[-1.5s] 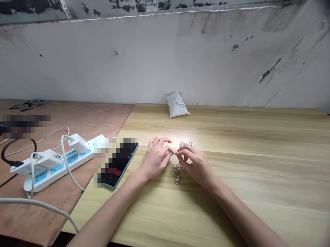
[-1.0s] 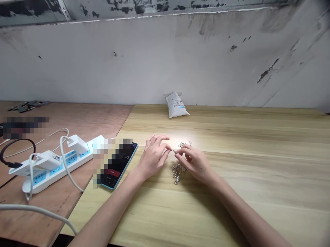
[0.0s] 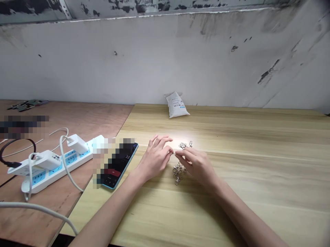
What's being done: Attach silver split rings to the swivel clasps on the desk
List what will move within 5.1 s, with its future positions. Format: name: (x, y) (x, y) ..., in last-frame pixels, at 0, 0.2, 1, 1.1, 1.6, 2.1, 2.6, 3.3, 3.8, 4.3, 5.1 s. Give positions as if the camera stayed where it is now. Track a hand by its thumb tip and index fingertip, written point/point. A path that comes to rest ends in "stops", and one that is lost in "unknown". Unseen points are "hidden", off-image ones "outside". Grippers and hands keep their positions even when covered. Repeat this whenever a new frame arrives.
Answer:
silver swivel clasp: (182, 145) (182, 145) (182, 144) (180, 145) (181, 151) (176, 154) (176, 152) (174, 150) (178, 156) (178, 157) (174, 154)
left hand: (171, 152)/(173, 153) (170, 152)/(172, 155) (161, 153)/(163, 156) (161, 153)/(163, 155) (167, 152)/(170, 152) (174, 152)/(176, 153) (173, 152)/(173, 153) (174, 149)/(174, 150) (177, 155)/(177, 152) (177, 158)/(180, 161) (172, 153)/(173, 154)
right hand: (179, 154)/(176, 155) (178, 158)/(171, 157) (184, 147)/(184, 147) (183, 146)/(183, 148) (183, 148)/(181, 151) (179, 150)/(177, 153) (178, 150)/(175, 151) (177, 154)/(174, 151) (180, 156)/(181, 164) (179, 155)/(180, 163) (176, 154)/(175, 155)

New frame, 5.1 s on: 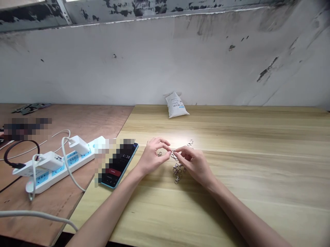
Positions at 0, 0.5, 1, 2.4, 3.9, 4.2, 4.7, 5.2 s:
silver swivel clasp: (173, 154) (173, 153) (173, 155) (174, 152) (177, 161) (177, 161) hidden hidden
silver swivel clasp: hidden hidden hidden hidden (185, 151) (182, 151) (178, 152) (175, 152)
left hand: (171, 152)/(172, 154) (170, 150)/(171, 153) (171, 153)/(172, 156) (167, 149)/(168, 151) (168, 158)/(168, 159) (164, 155)/(166, 157) (175, 156)/(176, 154) (173, 154)/(175, 155)
right hand: (175, 153)/(174, 155) (176, 154)/(177, 159) (178, 155)/(171, 155) (177, 151)/(176, 156) (187, 150)/(187, 152) (184, 150)/(184, 154) (178, 153)/(179, 155) (177, 152)/(177, 151)

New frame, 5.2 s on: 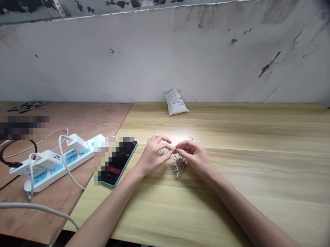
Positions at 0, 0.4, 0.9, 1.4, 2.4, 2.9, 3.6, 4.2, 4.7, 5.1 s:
silver swivel clasp: (175, 149) (173, 150) (173, 148) (174, 150) (170, 146) (170, 152) (168, 156) (168, 156) hidden hidden
silver swivel clasp: hidden hidden hidden hidden hidden hidden (188, 143) (184, 150) (175, 148) (174, 151)
left hand: (173, 151)/(175, 152) (174, 149)/(175, 151) (173, 148)/(172, 149) (172, 150)/(173, 152) (167, 143)/(167, 147) (168, 150)/(167, 153) (158, 151)/(157, 155) (166, 156)/(165, 157) (174, 150)/(175, 148) (172, 150)/(174, 150)
right hand: (176, 149)/(176, 148) (174, 153)/(171, 152) (175, 151)/(173, 155) (174, 152)/(175, 159) (174, 151)/(172, 143) (178, 150)/(172, 151) (190, 145)/(191, 146) (186, 147)/(186, 151) (177, 149)/(177, 153) (175, 150)/(175, 152)

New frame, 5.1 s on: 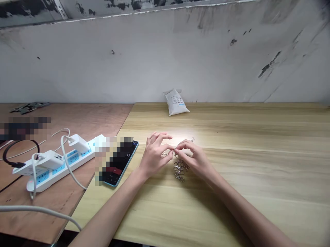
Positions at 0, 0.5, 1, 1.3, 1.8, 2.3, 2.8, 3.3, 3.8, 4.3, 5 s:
silver swivel clasp: (175, 151) (176, 147) (182, 149) (181, 154) (182, 156) (182, 156) hidden hidden hidden hidden hidden
silver swivel clasp: (192, 139) (192, 139) (192, 139) (192, 139) (190, 140) (190, 142) (181, 145) (179, 146) stops
left hand: (173, 150)/(175, 150) (171, 148)/(172, 150) (165, 153)/(164, 156) (168, 152)/(169, 144) (168, 154)/(170, 154) (164, 154)/(167, 155) (175, 152)/(175, 149) (175, 151)/(176, 150) (176, 149)/(177, 151) (170, 147)/(172, 149) (173, 149)/(175, 149)
right hand: (176, 150)/(176, 153) (179, 149)/(179, 152) (184, 147)/(180, 148) (186, 153)/(178, 154) (193, 141)/(189, 139) (193, 141)/(192, 144) (183, 142)/(181, 146) (181, 143)/(179, 146) (178, 146)/(177, 148) (180, 147)/(181, 147) (180, 145)/(182, 146)

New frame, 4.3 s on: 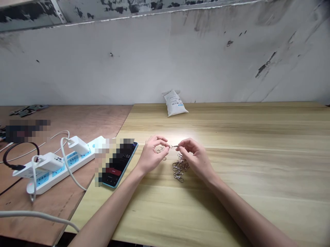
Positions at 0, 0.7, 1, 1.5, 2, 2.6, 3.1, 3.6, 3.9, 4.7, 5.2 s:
silver swivel clasp: (174, 146) (176, 147) (175, 147) (175, 148) (175, 149) (169, 148) (173, 149) (174, 148) (174, 153) (173, 151) (174, 149)
right hand: (179, 147)/(179, 148) (179, 146)/(181, 146) (179, 145)/(181, 146) (179, 145)/(181, 147) (178, 147)/(180, 148) (176, 155)/(174, 158) (175, 152)/(170, 148) (178, 149)/(173, 148) (176, 153)/(172, 156) (174, 155)/(172, 157) (179, 151)/(173, 152)

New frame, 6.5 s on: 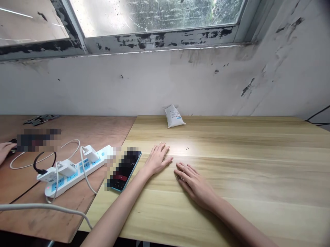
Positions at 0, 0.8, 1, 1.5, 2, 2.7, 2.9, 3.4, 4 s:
bunch of silver split rings: hidden hidden (169, 151) hidden hidden hidden hidden (163, 158) (164, 158)
left hand: (172, 158)/(171, 148) (183, 160)/(184, 154) (175, 154)/(176, 147) (181, 163)/(184, 156) (174, 151)/(175, 145) (173, 159)/(177, 159) (172, 160)/(175, 154) (169, 159)/(172, 157) (170, 159)/(172, 159)
right hand: (181, 181)/(173, 172) (202, 168)/(198, 158) (190, 157)/(186, 150) (183, 147)/(179, 144) (180, 164)/(178, 156) (177, 158)/(171, 155) (176, 158)/(172, 152) (176, 160)/(174, 159) (176, 156)/(176, 159)

